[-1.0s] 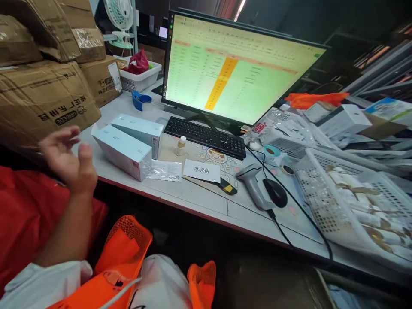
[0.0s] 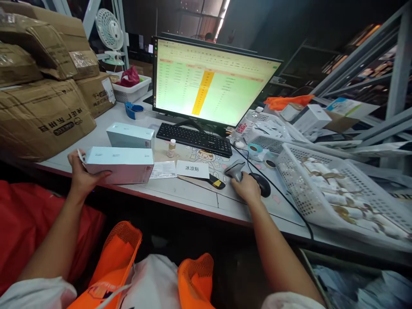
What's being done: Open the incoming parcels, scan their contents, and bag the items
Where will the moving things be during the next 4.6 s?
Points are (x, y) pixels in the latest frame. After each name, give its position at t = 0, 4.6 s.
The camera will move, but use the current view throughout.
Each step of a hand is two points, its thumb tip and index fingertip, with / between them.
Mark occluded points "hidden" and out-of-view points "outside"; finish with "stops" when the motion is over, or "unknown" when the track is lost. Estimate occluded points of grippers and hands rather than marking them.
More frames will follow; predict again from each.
light blue box: (131, 136) (170, 165)
gray barcode scanner: (236, 173) (244, 184)
left hand: (115, 170)/(87, 151) (151, 180)/(142, 155)
right hand: (233, 178)/(241, 174) (206, 200)/(220, 156)

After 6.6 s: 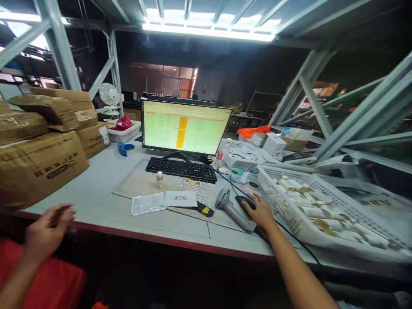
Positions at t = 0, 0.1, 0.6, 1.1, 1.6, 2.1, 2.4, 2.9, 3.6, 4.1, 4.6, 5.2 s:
left hand: (91, 203)/(90, 201) (112, 198)/(110, 196) (188, 189)/(187, 190) (199, 175)/(199, 174) (203, 182)/(202, 173) (207, 181)/(206, 172) (185, 161)/(186, 159) (167, 178)/(165, 175) (167, 177)/(164, 175) (167, 177)/(164, 175) (167, 177)/(164, 175) (163, 173)/(160, 169)

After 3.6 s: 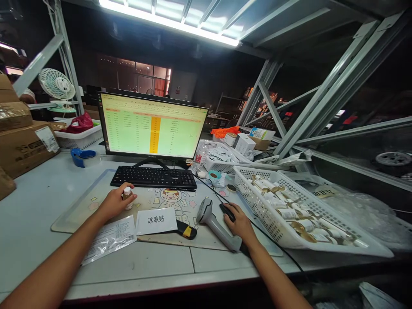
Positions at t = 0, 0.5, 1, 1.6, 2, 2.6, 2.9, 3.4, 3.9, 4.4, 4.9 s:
small white-capped bottle: (127, 197) (127, 197) (127, 197) (123, 190) (122, 193) (122, 193) (122, 193) (122, 193) (124, 193) (130, 190) (137, 193)
gray barcode scanner: (216, 225) (216, 225) (216, 225) (216, 225) (216, 225) (216, 225) (216, 225) (216, 225) (216, 225) (208, 218) (172, 206)
left hand: (137, 194)/(133, 190) (137, 194)/(133, 190) (137, 195)/(134, 190) (132, 189)/(128, 183) (170, 191)/(170, 184) (191, 192)/(186, 181) (189, 192)/(185, 180) (184, 191)/(181, 181) (130, 195)/(129, 187) (125, 187)/(126, 185) (127, 193)/(133, 187)
right hand: (225, 213)/(223, 204) (225, 213)/(223, 204) (225, 213)/(222, 204) (225, 213)/(223, 204) (225, 214)/(222, 204) (225, 215)/(222, 205) (225, 214)/(222, 205) (224, 215)/(220, 205) (222, 215)/(219, 205) (211, 224)/(214, 211) (173, 219)/(175, 218)

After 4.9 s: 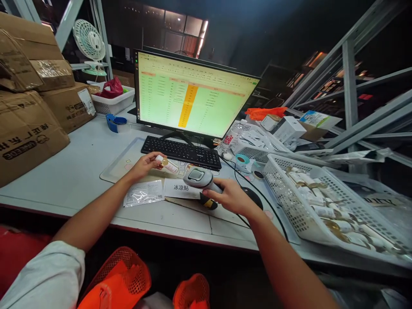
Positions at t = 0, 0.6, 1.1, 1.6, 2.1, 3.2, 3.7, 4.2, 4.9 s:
small white-capped bottle: (165, 163) (166, 165) (164, 164) (155, 162) (157, 163) (157, 164) (157, 164) (157, 164) (182, 184)
gray barcode scanner: (203, 180) (194, 178) (191, 179) (176, 195) (216, 178) (228, 196) stops
left hand: (162, 161)/(165, 157) (163, 161)/(165, 158) (161, 159)/(163, 157) (158, 159)/(157, 156) (160, 162)/(159, 160) (161, 162)/(159, 160) (161, 162)/(160, 160) (161, 162)/(160, 159) (184, 186)/(190, 178)
right hand: (204, 191)/(204, 190) (192, 188)/(194, 187) (191, 190)/(196, 191) (177, 205)/(188, 205) (216, 186)/(219, 183) (247, 193)/(251, 188) (246, 194)/(247, 188) (244, 195)/(244, 189) (184, 192)/(189, 184)

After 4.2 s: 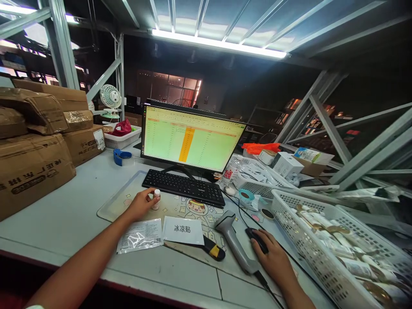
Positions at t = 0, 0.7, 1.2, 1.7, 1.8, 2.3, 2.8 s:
small white-capped bottle: (156, 198) (188, 225) hidden hidden hidden hidden hidden
black computer mouse: (257, 240) (268, 248) stops
white card with Chinese text: (183, 230) (183, 230) (183, 230) (176, 228) (174, 223) (147, 228) (298, 220)
silver foil packet: (140, 236) (140, 236) (134, 245) (138, 225) (140, 220) (143, 234) (301, 227)
left hand: (159, 197)/(159, 194) (182, 226)/(189, 217) (123, 270)/(134, 239) (124, 234)/(135, 221) (132, 226)/(140, 215) (147, 241)/(154, 229) (145, 249)/(146, 236)
right hand: (252, 239)/(251, 231) (183, 234)/(188, 224) (315, 217)/(297, 226) (166, 242)/(172, 232) (161, 234)/(163, 232) (157, 244)/(158, 222) (290, 210)/(277, 208)

